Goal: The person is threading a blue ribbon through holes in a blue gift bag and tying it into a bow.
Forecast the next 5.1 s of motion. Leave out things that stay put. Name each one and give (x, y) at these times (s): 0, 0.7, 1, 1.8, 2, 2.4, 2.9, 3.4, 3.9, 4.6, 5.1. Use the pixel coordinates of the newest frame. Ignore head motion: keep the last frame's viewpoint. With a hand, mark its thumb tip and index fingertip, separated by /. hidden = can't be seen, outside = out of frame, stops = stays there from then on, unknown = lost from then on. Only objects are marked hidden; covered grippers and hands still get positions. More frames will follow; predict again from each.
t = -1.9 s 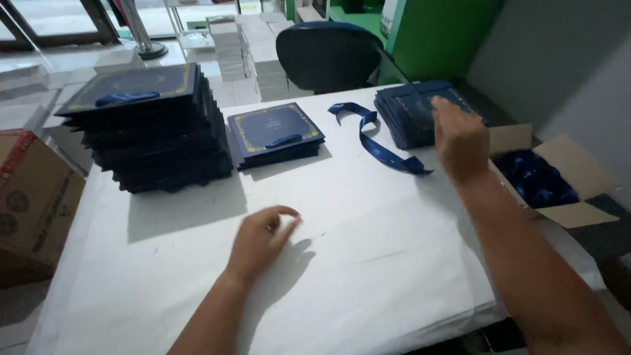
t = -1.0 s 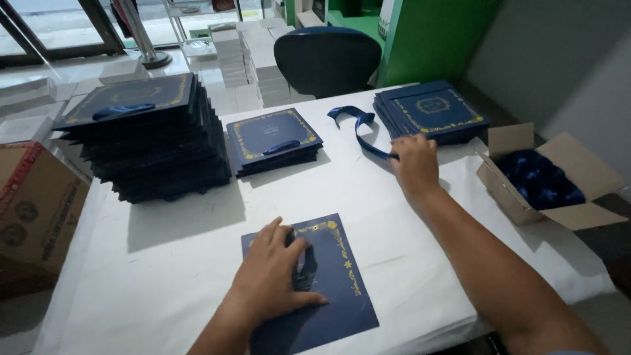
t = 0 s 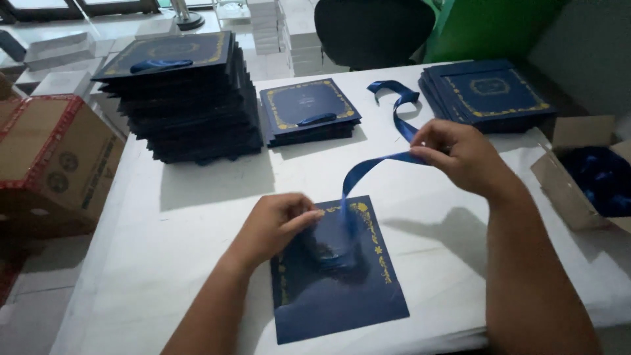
blue satin ribbon: (363, 170) (369, 179) (366, 178) (365, 175) (368, 174) (376, 171) (379, 171) (387, 173) (395, 191) stops
left hand: (321, 217)/(319, 214) (324, 203)/(315, 218) (331, 275)/(315, 254) (318, 231)/(308, 219) (314, 209)/(313, 203) (318, 199)/(315, 195) (312, 195)/(319, 196) (320, 196)/(322, 187) (317, 197)/(322, 191) (316, 204)/(320, 196) (314, 205)/(321, 201)
right hand: (412, 150)/(410, 147) (337, 263)/(334, 254) (339, 275)/(335, 262) (329, 235)/(327, 231) (322, 217)/(325, 211) (323, 203)/(323, 193) (323, 193)/(320, 200) stops

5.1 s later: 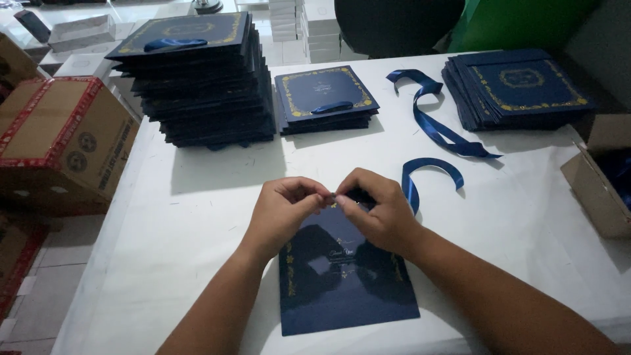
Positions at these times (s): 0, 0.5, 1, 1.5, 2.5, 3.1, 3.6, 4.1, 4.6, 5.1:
navy gift bag with gold border: (345, 263) (345, 263) (345, 263) (342, 281) (333, 275) (330, 281) (336, 279) (345, 278) (341, 277) (340, 275)
blue satin ribbon: (410, 187) (410, 187) (419, 165) (421, 195) (417, 207) (418, 208) (418, 201) (355, 200) (339, 169) (318, 190)
left hand: (324, 198)/(331, 194) (327, 187)/(328, 176) (339, 196)/(338, 180) (332, 218)/(339, 198) (304, 205)/(315, 205) (316, 212)/(322, 199) (293, 184)/(291, 151) (349, 218)/(344, 206) (318, 175)/(316, 133) (323, 181)/(332, 147)
right hand: (337, 190)/(332, 191) (338, 186)/(338, 188) (346, 182)/(344, 182) (353, 211)/(353, 214) (334, 211)/(334, 210) (323, 220)/(328, 216) (349, 218)/(326, 187) (353, 186)/(350, 176) (311, 204)/(327, 199) (309, 227)/(323, 242)

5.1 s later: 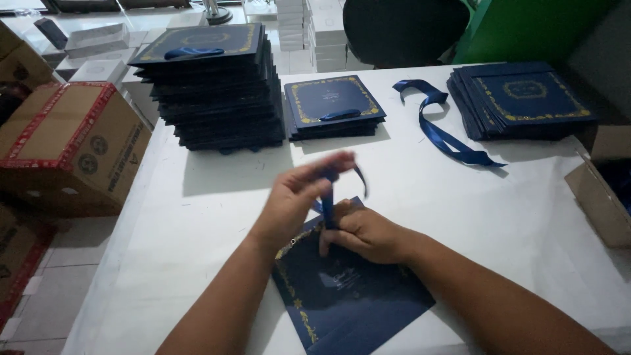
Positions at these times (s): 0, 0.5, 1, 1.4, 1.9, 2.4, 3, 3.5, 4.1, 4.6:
blue satin ribbon: (328, 192) (341, 180) (355, 180) (349, 185) (350, 206) (348, 220) (347, 226) (346, 234) stops
left hand: (334, 184)/(343, 151) (331, 223)/(329, 144) (355, 212)/(344, 152) (339, 193)/(339, 173) (341, 194)/(342, 188) (337, 190)/(339, 185) (338, 194)/(342, 181) (334, 202)/(339, 196) (336, 202)/(339, 196) (336, 197)/(340, 202)
right hand: (319, 228)/(332, 244) (368, 178)/(375, 134) (348, 192)/(349, 172) (351, 187)/(348, 176) (341, 195)/(341, 187) (346, 190)/(344, 192) (347, 195)/(345, 194) (344, 201)/(343, 208) (342, 195)/(340, 197) (340, 198)/(340, 197)

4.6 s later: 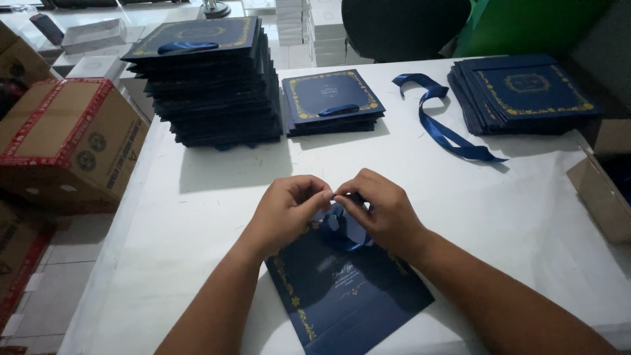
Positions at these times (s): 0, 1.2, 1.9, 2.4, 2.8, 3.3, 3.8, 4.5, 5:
navy gift bag with gold border: (347, 277) (370, 232) (373, 235) (373, 235) (374, 238) (370, 264) (366, 275) (355, 290) (355, 285)
blue satin ribbon: (342, 229) (338, 172) (340, 174) (342, 174) (345, 172) (312, 201) (329, 202) (343, 226) (338, 231)
left hand: (332, 194)/(336, 198) (328, 203)/(327, 207) (324, 216)/(333, 208) (323, 220)/(336, 205) (321, 219)/(335, 203) (277, 175)/(277, 166) (314, 195)/(290, 217) (314, 206)/(300, 209) (307, 179)/(294, 190)
right hand: (336, 195)/(336, 194) (331, 215)/(337, 218) (336, 216)/(340, 217) (333, 219)/(338, 219) (332, 221)/(330, 213) (309, 251)/(328, 211) (356, 184)/(364, 197) (345, 204)/(349, 206) (347, 161)/(356, 179)

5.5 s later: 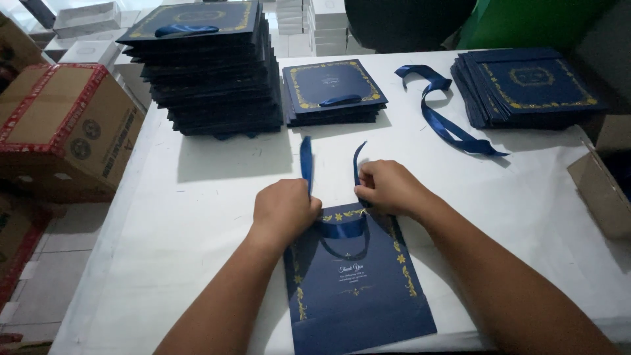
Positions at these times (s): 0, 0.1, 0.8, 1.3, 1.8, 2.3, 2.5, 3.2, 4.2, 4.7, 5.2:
navy gift bag with gold border: (355, 276) (357, 274) (342, 283) (340, 286) (341, 284) (340, 277) (339, 278) (338, 270) stops
blue satin ribbon: (341, 228) (341, 228) (331, 220) (329, 221) (334, 219) (333, 215) (332, 214) (327, 213) (316, 176) (319, 175) (319, 180)
left hand: (313, 196)/(303, 203) (316, 194)/(304, 197) (307, 174)/(295, 181) (306, 159)/(289, 170) (312, 187)/(295, 190) (304, 180)/(300, 180) (302, 182)/(300, 183) (321, 165)/(299, 164) (301, 147)/(309, 132) (311, 146)/(323, 147) (323, 150)/(331, 150)
right hand: (354, 190)/(363, 194) (354, 190)/(364, 189) (350, 160)/(361, 170) (357, 156)/(366, 165) (346, 175)/(352, 181) (345, 174)/(360, 175) (349, 180)/(362, 184) (358, 147)/(370, 149) (315, 153)/(316, 147) (323, 148)/(322, 145) (318, 150)/(323, 148)

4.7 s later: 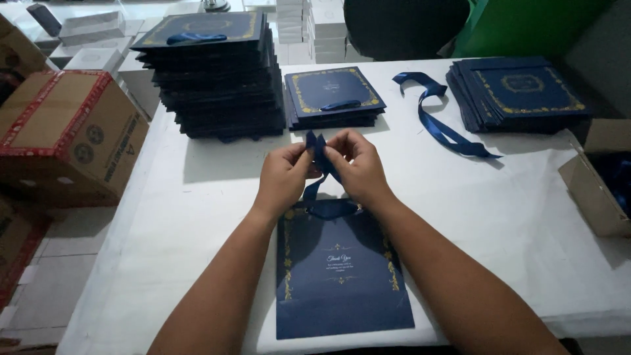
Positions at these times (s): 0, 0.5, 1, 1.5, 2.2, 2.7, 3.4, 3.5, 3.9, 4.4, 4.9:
navy gift bag with gold border: (341, 266) (341, 266) (341, 266) (341, 266) (341, 266) (341, 266) (330, 258) (330, 256) (332, 248) (327, 247) (337, 219)
blue satin ribbon: (321, 176) (321, 181) (326, 181) (328, 180) (322, 186) (317, 183) (306, 171) (308, 169) (312, 155) (302, 156) (309, 145)
left hand: (314, 148)/(325, 149) (326, 151)/(333, 151) (311, 144)/(312, 141) (302, 139)/(312, 137) (319, 157)/(322, 147) (312, 141)/(319, 138) (289, 131)/(299, 127) (293, 130)/(304, 128) (287, 123)/(301, 119) (264, 120)/(274, 115) (288, 125)/(293, 127)
right hand: (325, 150)/(325, 148) (320, 152)/(326, 150) (321, 151)/(319, 155) (322, 148)/(317, 151) (317, 163)/(314, 164) (316, 154)/(315, 156) (311, 163)/(306, 161) (315, 161)/(307, 158) (307, 160)/(306, 156) (312, 172)/(306, 154) (326, 152)/(323, 152)

